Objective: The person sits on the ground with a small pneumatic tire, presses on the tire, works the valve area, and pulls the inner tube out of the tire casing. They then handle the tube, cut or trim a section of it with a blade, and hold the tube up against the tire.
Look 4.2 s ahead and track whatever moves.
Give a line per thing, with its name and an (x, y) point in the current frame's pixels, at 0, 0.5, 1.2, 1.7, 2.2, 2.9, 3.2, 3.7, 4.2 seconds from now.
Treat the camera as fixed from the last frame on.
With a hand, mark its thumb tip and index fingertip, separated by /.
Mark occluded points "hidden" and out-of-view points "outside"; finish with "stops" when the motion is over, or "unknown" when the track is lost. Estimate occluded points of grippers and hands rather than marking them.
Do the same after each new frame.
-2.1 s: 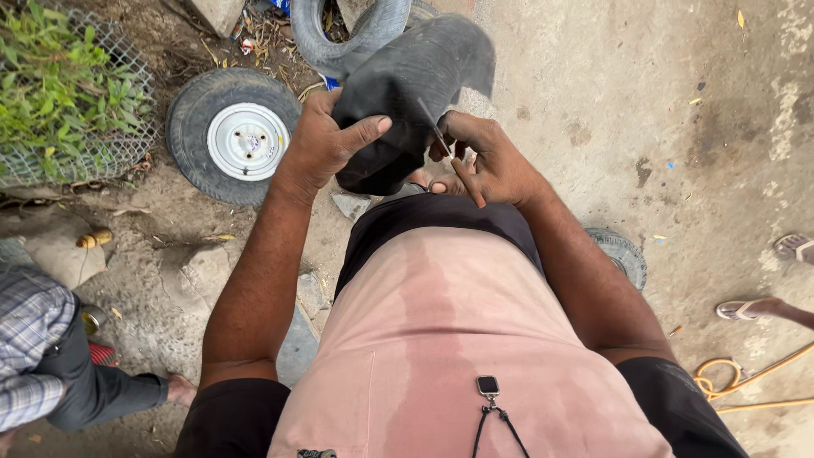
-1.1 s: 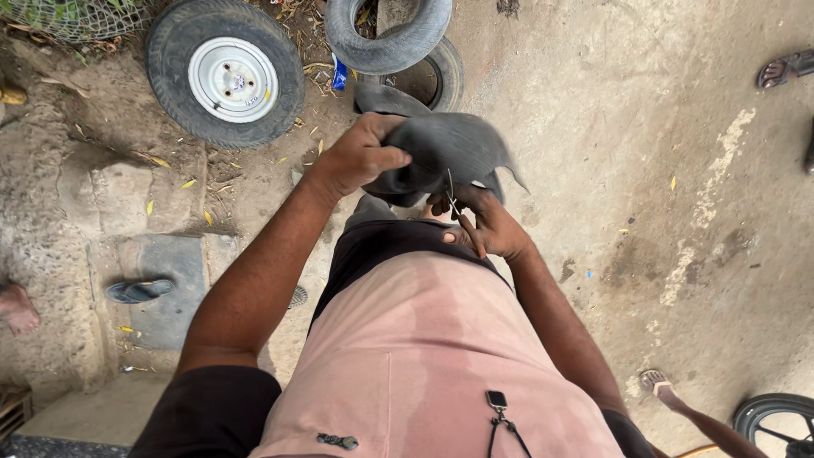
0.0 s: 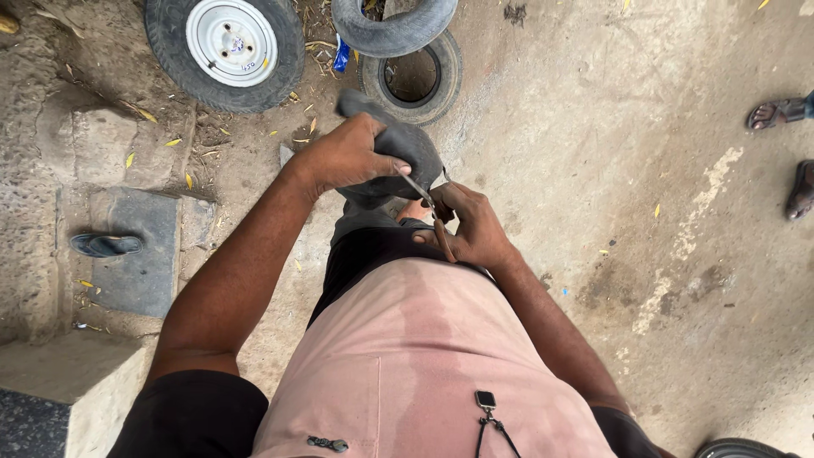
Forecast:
scissors with orange handles: (434, 214) (448, 203) (440, 188) (437, 189) (444, 188) (438, 184) (437, 189) (443, 181) (448, 187)
black rubber tube patch: (397, 163) (412, 166) (405, 149) (407, 157) (418, 161) (406, 164) (407, 161) (419, 156) (428, 169)
long black inner tube scrap: (362, 108) (455, 132) (417, 104) (437, 112) (435, 119) (434, 122) (436, 112) (447, 114) (461, 127)
left hand: (405, 174)/(405, 163) (419, 175)/(421, 155) (422, 165)/(418, 146) (419, 170)/(417, 151) (431, 176)/(422, 155) (420, 166)/(413, 169) (417, 164)/(415, 153) (422, 164)/(419, 162) (434, 185)/(436, 179)
right hand: (413, 243)/(431, 208) (423, 236)/(447, 209) (420, 222)/(439, 194) (416, 217)/(438, 191) (422, 211)/(456, 164) (419, 217)/(454, 185) (421, 221)/(461, 193) (423, 207)/(466, 188) (428, 212)/(458, 188)

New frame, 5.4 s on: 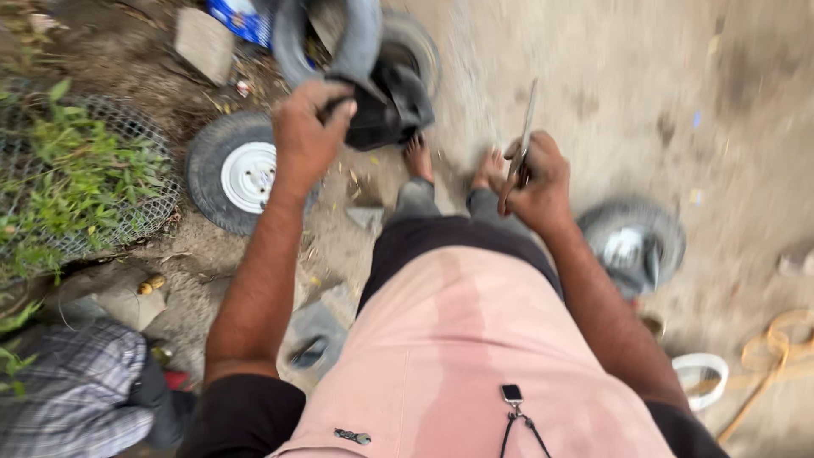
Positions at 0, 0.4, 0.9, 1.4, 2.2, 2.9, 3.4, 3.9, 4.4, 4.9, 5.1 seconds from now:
scissors with orange handles: (521, 150) (560, 187) (633, 225) (676, 338) (640, 359) (556, 341) (551, 302) stops
black rubber tube patch: (362, 99) (524, 162) (649, 245) (693, 333) (642, 346) (510, 285) (492, 289) (518, 300) (516, 295) (554, 273) (579, 279)
small tire with protruding inner tube: (631, 247) (631, 247) (631, 247) (631, 247) (631, 247) (631, 247) (631, 247) (600, 259) (596, 252) (593, 245) (593, 245)
left hand: (353, 108)/(347, 93) (527, 129)/(527, 124) (653, 273)/(680, 230) (686, 327)/(709, 311) (664, 327)/(662, 318) (503, 286)/(498, 282) (493, 305)/(488, 300) (517, 306)/(510, 302) (518, 303)/(509, 298) (541, 264)/(535, 268) (560, 245)/(554, 254)
right hand: (484, 169)/(508, 161) (526, 201)/(549, 168) (626, 248)/(651, 236) (699, 326)/(710, 332) (643, 356)/(654, 362) (562, 336)/(568, 340) (550, 262)/(580, 255) (554, 236)/(570, 245) unknown

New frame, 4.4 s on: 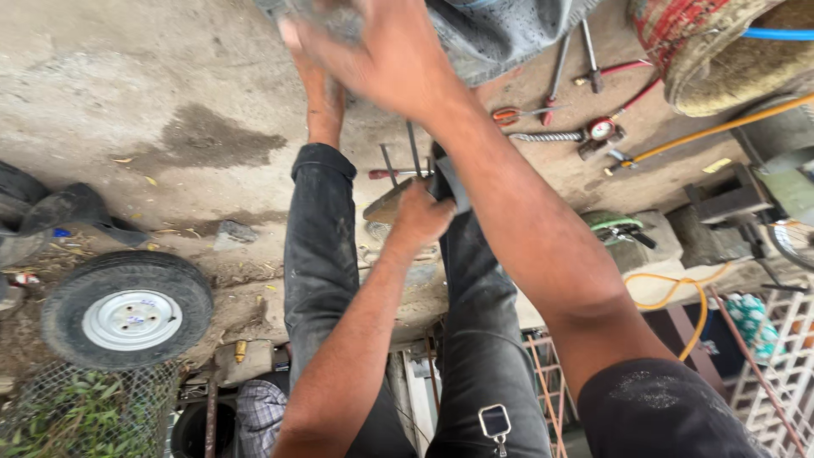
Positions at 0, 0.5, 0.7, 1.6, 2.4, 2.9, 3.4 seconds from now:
black rubber tube patch: (445, 182) (442, 140) (451, 184) (412, 102) (472, 55) (528, 61) (474, 99)
small tire with protruding inner tube: (470, 31) (437, 38) stops
left hand: (449, 202)/(441, 191) (405, 150)/(415, 147) (374, 127)/(401, 124) (381, 116)/(379, 103) (417, 97)/(388, 69) (442, 90)/(451, 77) (378, 100)/(400, 98)

